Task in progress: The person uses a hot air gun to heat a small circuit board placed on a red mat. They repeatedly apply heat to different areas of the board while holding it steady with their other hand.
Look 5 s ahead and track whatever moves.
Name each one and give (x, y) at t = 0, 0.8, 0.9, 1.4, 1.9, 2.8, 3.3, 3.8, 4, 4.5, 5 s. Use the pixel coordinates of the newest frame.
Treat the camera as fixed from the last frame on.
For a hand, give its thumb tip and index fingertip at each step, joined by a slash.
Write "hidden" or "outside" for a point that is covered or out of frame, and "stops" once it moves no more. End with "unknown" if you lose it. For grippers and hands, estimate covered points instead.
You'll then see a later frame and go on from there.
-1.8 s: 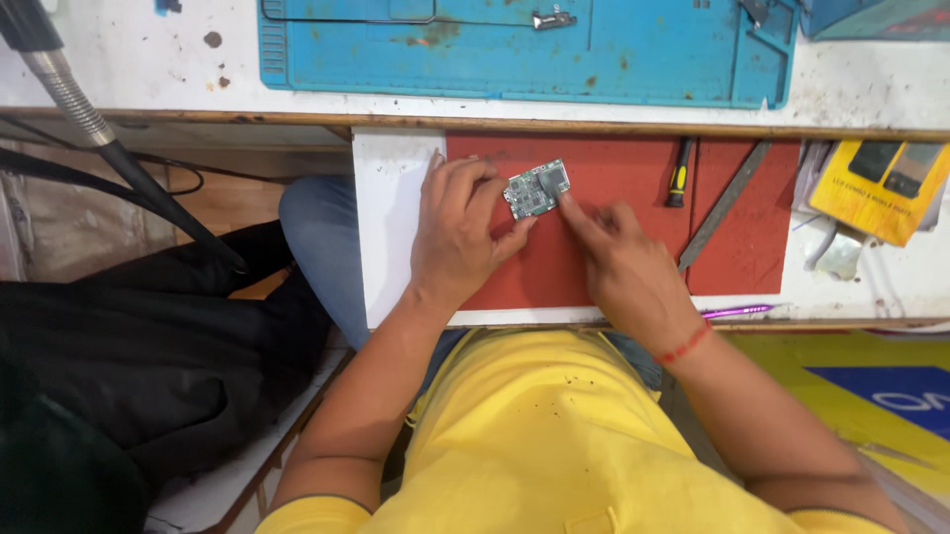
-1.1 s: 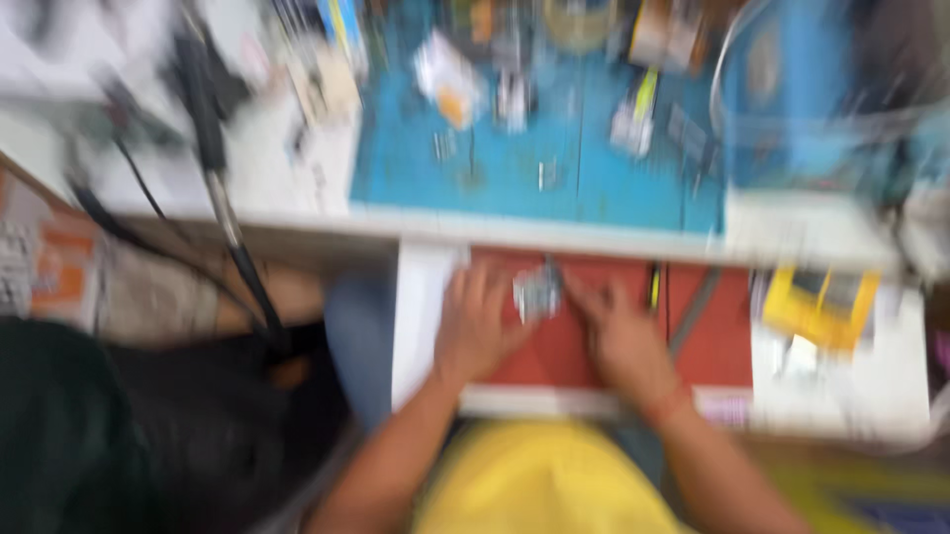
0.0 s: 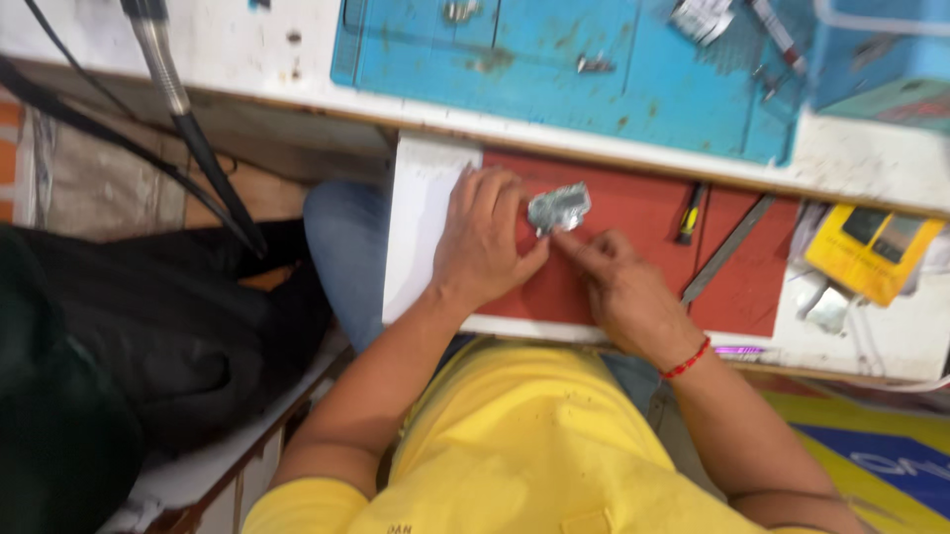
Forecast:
teal and purple toothbrush: (546, 220) (570, 202) (574, 198) (558, 217) (554, 228) (577, 191) (578, 190) (568, 190) (574, 186) (582, 192) (587, 211)
right hand: (599, 274)/(560, 232) (611, 263)/(579, 212) (614, 257)/(587, 211) (606, 274)/(566, 227) (604, 294)/(570, 245) (607, 249)/(585, 204) (610, 249)/(586, 205) (605, 250)/(574, 205) (604, 244)/(582, 201) (615, 255)/(591, 210) (628, 261)/(598, 219)

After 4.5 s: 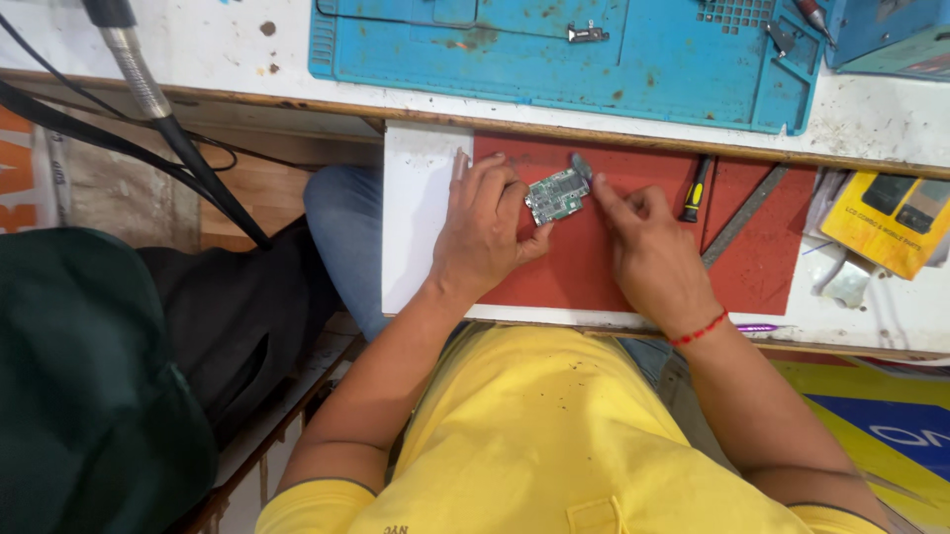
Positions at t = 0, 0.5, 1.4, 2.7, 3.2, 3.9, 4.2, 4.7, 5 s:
teal and purple toothbrush: (585, 171) (590, 191) (651, 197) (699, 216) stops
black hot air gun: (108, 12) (108, 12) (108, 12) (485, 276) (467, 248) (467, 256) (446, 226) (444, 213) (450, 229)
left hand: (544, 226)/(525, 187) (543, 230)/(525, 193) (304, 102)/(207, 73) (538, 255)/(539, 213) (514, 221)/(515, 192) (510, 232)/(502, 198) (498, 217)/(490, 186) (495, 211)/(493, 185) (494, 222)/(490, 191)
right hand: (620, 234)/(595, 188) (633, 239)/(602, 198) (657, 217)/(656, 190) (532, 290)/(547, 243) (613, 235)/(630, 199) (585, 219)/(584, 155) (588, 217)/(581, 163) (589, 197)/(585, 154) (588, 198)/(587, 162)

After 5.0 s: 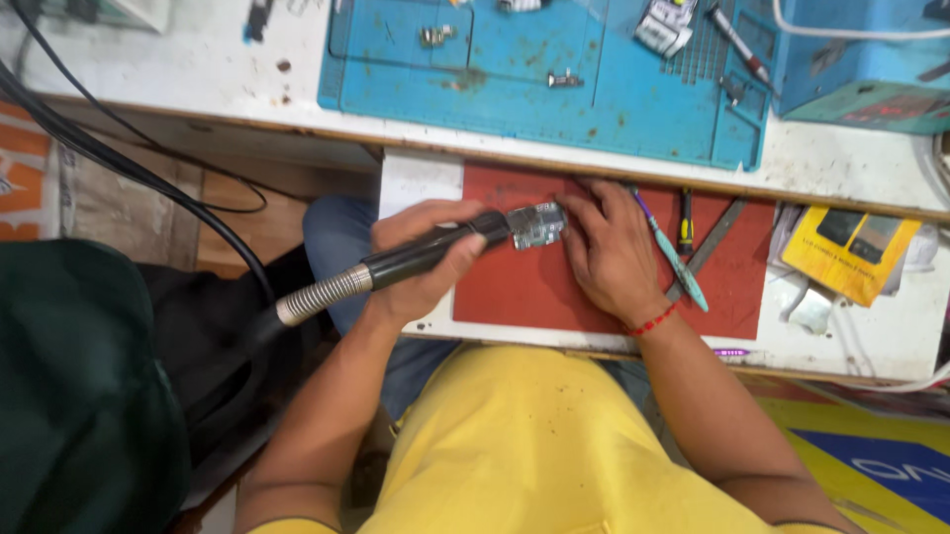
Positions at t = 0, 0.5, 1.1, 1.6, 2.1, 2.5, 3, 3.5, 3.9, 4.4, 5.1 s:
black hot air gun: (436, 249) (431, 268) (441, 279) (444, 280) (452, 271) (442, 284) (443, 271) (433, 255) (452, 279) (445, 265) (448, 270)
left hand: (477, 244)/(474, 216) (459, 252)/(458, 228) (472, 266)/(469, 239) (472, 268)/(468, 237) (485, 267)/(477, 234) (474, 268)/(473, 242) (473, 257)/(467, 224) (472, 254)/(465, 225) (478, 268)/(474, 240) (473, 257)/(471, 230) (480, 258)/(475, 230)

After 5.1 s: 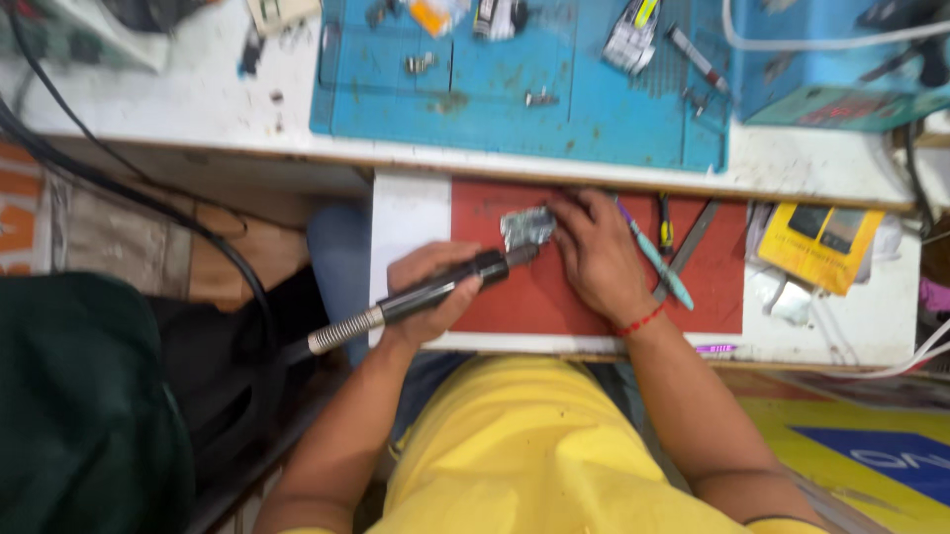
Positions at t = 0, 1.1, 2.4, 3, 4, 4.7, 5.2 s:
black hot air gun: (442, 285) (442, 285) (414, 297) (445, 312) (454, 310) (444, 300) (433, 303)
left hand: (472, 271)/(466, 245) (471, 275)/(463, 246) (452, 290)/(436, 260) (475, 302)/(466, 268) (485, 300)/(469, 265) (477, 286)/(458, 257) (472, 289)/(457, 269)

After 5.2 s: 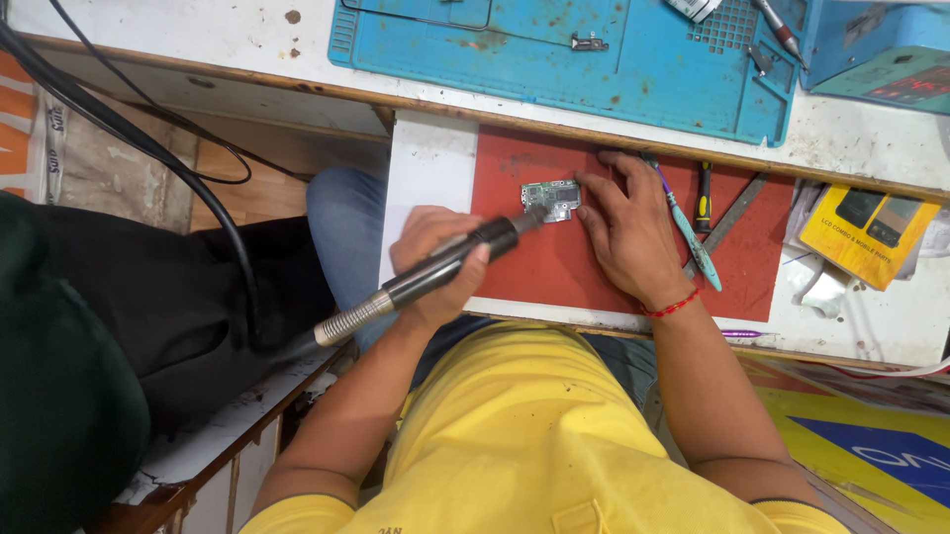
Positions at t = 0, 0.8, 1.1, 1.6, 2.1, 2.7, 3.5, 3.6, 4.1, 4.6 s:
black hot air gun: (451, 263) (461, 265) (465, 266) (455, 263) (460, 264) (455, 248) (431, 271) (436, 280) (426, 256) (448, 247)
left hand: (494, 251)/(480, 228) (496, 258)/(485, 231) (501, 255)/(486, 224) (490, 248)/(474, 218) (500, 252)/(484, 222) (496, 246)/(479, 211) (466, 265)/(452, 235) (474, 274)/(462, 242) (469, 252)/(454, 223) (486, 245)/(475, 212)

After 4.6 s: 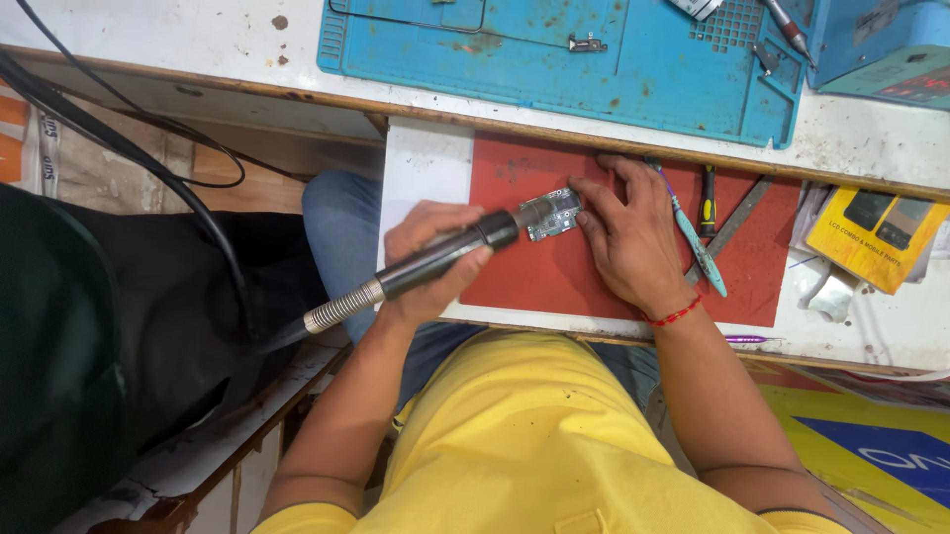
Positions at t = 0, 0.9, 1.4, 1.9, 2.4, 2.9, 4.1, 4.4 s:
black hot air gun: (447, 254) (441, 251) (442, 257) (459, 263) (421, 255) (415, 257) (430, 257) (429, 247)
left hand: (485, 251)/(474, 217) (483, 249)/(469, 216) (481, 252)/(467, 217) (498, 260)/(487, 228) (462, 249)/(452, 229) (462, 249)/(447, 226) (479, 263)/(468, 229) (474, 246)/(456, 218)

